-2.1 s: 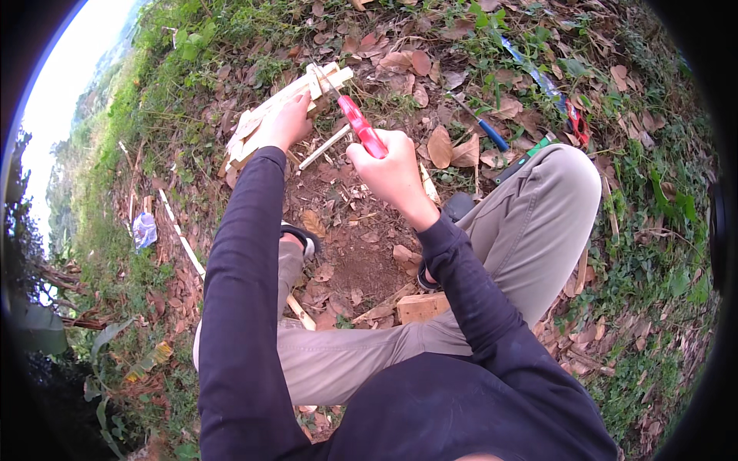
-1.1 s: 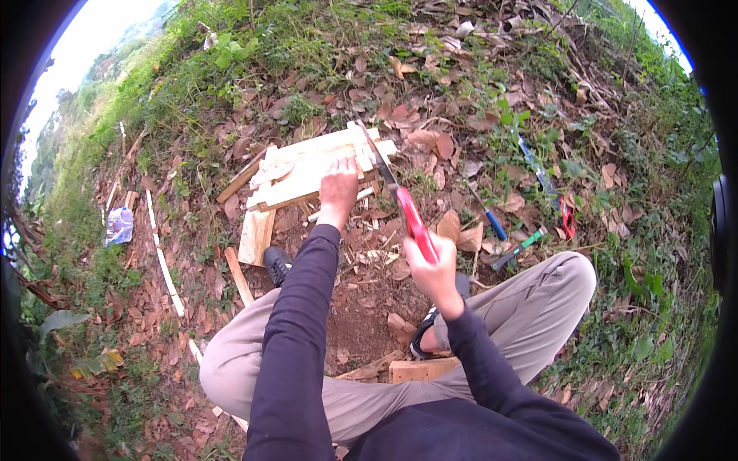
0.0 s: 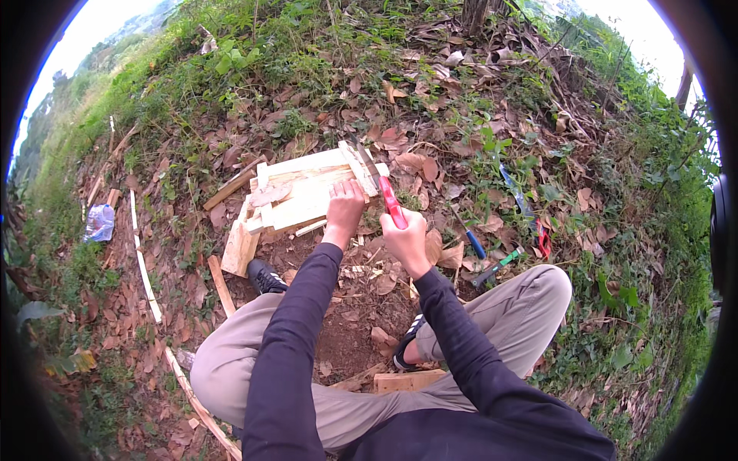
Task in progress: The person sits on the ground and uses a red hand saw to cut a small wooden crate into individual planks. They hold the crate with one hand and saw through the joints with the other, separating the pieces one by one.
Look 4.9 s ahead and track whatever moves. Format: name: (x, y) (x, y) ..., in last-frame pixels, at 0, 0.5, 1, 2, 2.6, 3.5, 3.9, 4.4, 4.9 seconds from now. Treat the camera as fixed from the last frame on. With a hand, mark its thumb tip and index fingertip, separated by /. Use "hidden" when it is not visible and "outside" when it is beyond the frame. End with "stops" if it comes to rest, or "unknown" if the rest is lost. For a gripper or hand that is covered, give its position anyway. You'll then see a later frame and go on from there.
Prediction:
red-handled hand saw: (384, 184) (388, 221) (390, 219) (393, 208) (394, 205) (406, 284) (442, 303) (457, 268) (470, 266)
small wooden slatted crate: (311, 190) (305, 186) (308, 181) (314, 187) (313, 188) (308, 186) (309, 190) (310, 183) (319, 169)
left hand: (349, 198)/(348, 183) (341, 194)/(339, 178) (338, 188)/(338, 175) (352, 200)/(350, 182) (349, 202)/(350, 182) (341, 195)/(340, 180) (339, 199)/(342, 181) (336, 189)/(339, 176) (318, 152)/(312, 151)
right hand: (387, 215)/(390, 229) (394, 262)/(395, 274) (395, 265)/(397, 277) (394, 259)/(399, 275) (397, 253)/(402, 268) (413, 331)/(418, 342) (443, 357)/(451, 365) (452, 318)/(455, 321) (463, 314)/(465, 315)

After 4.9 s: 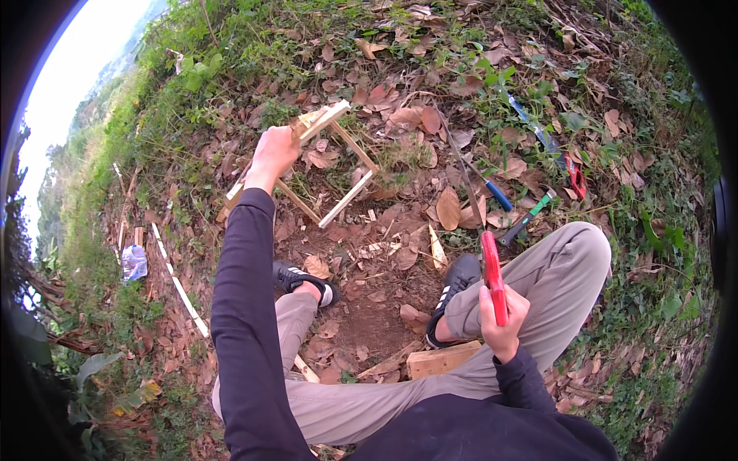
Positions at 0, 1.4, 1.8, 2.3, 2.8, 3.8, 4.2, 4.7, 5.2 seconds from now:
red-handled hand saw: (485, 233) (492, 231) (490, 231) (475, 175) (471, 178) (454, 176) (435, 147) (427, 111) (399, 140)
small wooden slatted crate: (302, 156) (304, 173) (314, 179) (351, 179) (354, 194) (356, 198) (346, 186) (349, 181) (357, 214)
left hand: (295, 139)/(289, 140) (294, 148)/(284, 139) (342, 173)/(339, 155) (390, 197)/(389, 178) (415, 222)/(409, 194) (301, 210)/(279, 210) (296, 191)/(276, 196) (277, 173)/(282, 178) (283, 202)/(289, 218)
right hand: (483, 293)/(485, 293) (486, 288)/(488, 295) (487, 284)/(487, 288) (454, 222)/(465, 231) (426, 218)/(458, 206) (423, 210)/(440, 191) (416, 182)/(429, 167) (413, 138)/(429, 135) (401, 161)/(411, 156)

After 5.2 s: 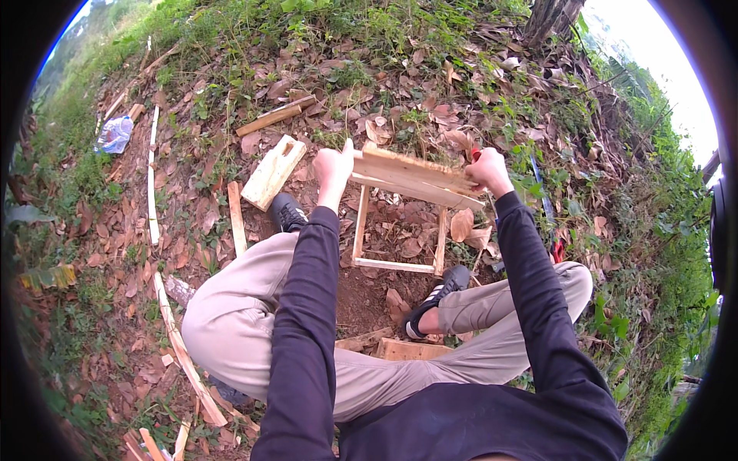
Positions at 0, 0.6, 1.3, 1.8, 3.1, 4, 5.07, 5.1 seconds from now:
red-handled hand saw: (475, 153) (478, 160) (487, 156) (486, 169) (485, 164) (510, 178) (486, 195) (486, 195)
small wooden slatted crate: (409, 190) (420, 196) (403, 157) (400, 164) (402, 156) (401, 145) stops
left hand: (349, 144)/(340, 162) (365, 159)/(370, 163) (335, 179)/(344, 164) (319, 215)/(343, 198) (276, 167)/(286, 171) (415, 157)/(412, 157) stops
right hand: (468, 169)/(476, 170) (478, 177)/(479, 174) (464, 193)/(471, 183) (461, 204)/(468, 196) (456, 199)/(466, 190) (498, 214)/(501, 234) (480, 232)/(476, 246) (480, 232)/(476, 246)

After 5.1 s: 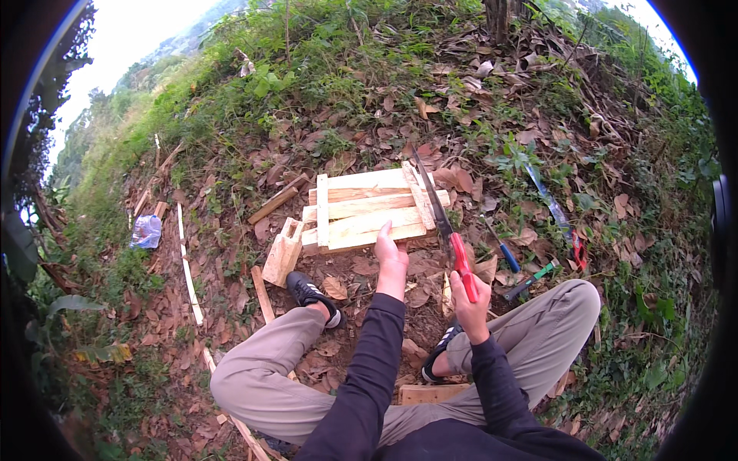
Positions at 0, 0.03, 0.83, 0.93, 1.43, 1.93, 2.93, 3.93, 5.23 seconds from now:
red-handled hand saw: (452, 235) (452, 235) (453, 236) (454, 236) (449, 221) (445, 221) (448, 235) (446, 228) (454, 229)
left hand: (387, 219)/(388, 216) (387, 219)/(388, 216) (386, 220)/(387, 218) (388, 221)/(388, 218) (378, 207)/(380, 207) (380, 211)/(380, 210) (399, 214)/(400, 214) (403, 213)/(403, 216) (391, 184)/(387, 185)
right hand: (454, 275)/(454, 288) (454, 275)/(454, 288) (452, 276)/(453, 287) (453, 276)/(455, 288) (442, 252)/(447, 270) (441, 254)/(444, 269) (443, 275)/(447, 287) (448, 266)/(448, 280) (452, 267)/(456, 284)

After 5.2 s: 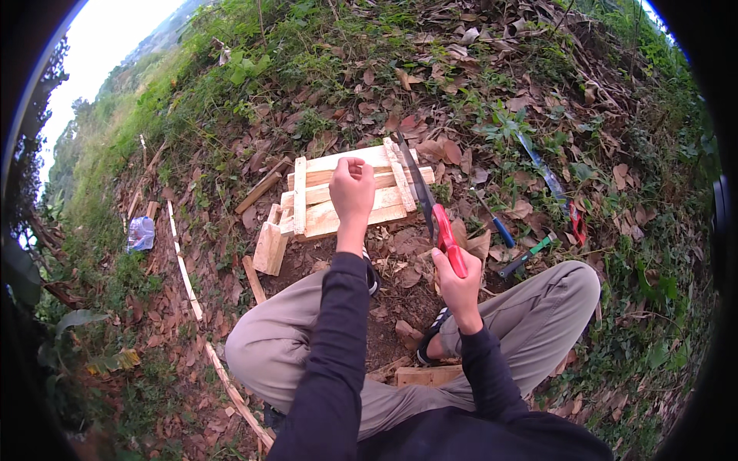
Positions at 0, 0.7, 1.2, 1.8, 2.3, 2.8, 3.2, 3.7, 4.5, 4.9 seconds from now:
red-handled hand saw: (436, 210) (431, 237) (434, 225) (433, 254) (415, 197) (421, 217) (421, 220) (428, 219) (464, 292) (412, 165)
small wooden slatted crate: (348, 191) (353, 198) (357, 196) (347, 193) (338, 167) stops
left hand: (367, 164)/(363, 166) (362, 147)/(352, 161) (365, 145)/(352, 157) (362, 146)/(349, 143) (363, 175)/(366, 162) (362, 167)/(365, 164) (364, 167)/(366, 164) (364, 168)/(367, 163) (368, 168)/(375, 159) (369, 162)/(373, 160)
right hand: (436, 251)/(442, 269) (433, 283)/(435, 295) (428, 271)/(430, 283) (431, 305)/(437, 314) (415, 244)/(422, 261) (422, 266)/(427, 282) (417, 260)/(420, 276) (428, 272)/(432, 288) (462, 351)/(464, 357) (412, 211)/(417, 225)

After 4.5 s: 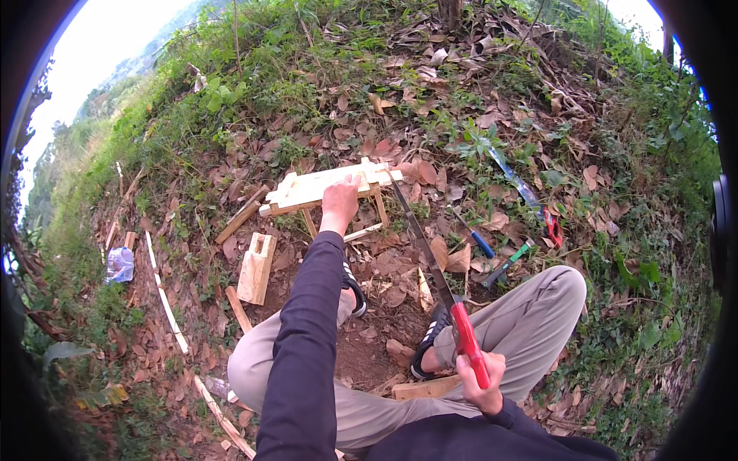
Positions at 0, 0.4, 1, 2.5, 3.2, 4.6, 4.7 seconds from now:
red-handled hand saw: (453, 302) (393, 186) (386, 187) (421, 266) (417, 268) (379, 216) (373, 214)
small wooden slatted crate: (326, 191) (322, 188) (322, 190) (328, 207) (327, 199) (321, 226) (318, 225)
left hand: (349, 193)/(355, 183) (349, 186)/(352, 184) (352, 187)/(353, 186) (355, 212)/(357, 196) (353, 207)/(354, 192) (344, 199)/(329, 187) (337, 200)/(322, 189)
right hand: (459, 357)/(460, 363) (395, 231)/(401, 243) (390, 229)/(394, 238) (425, 316)/(430, 330) (421, 316)/(422, 324) (383, 254)/(390, 267) (380, 252)/(387, 264)

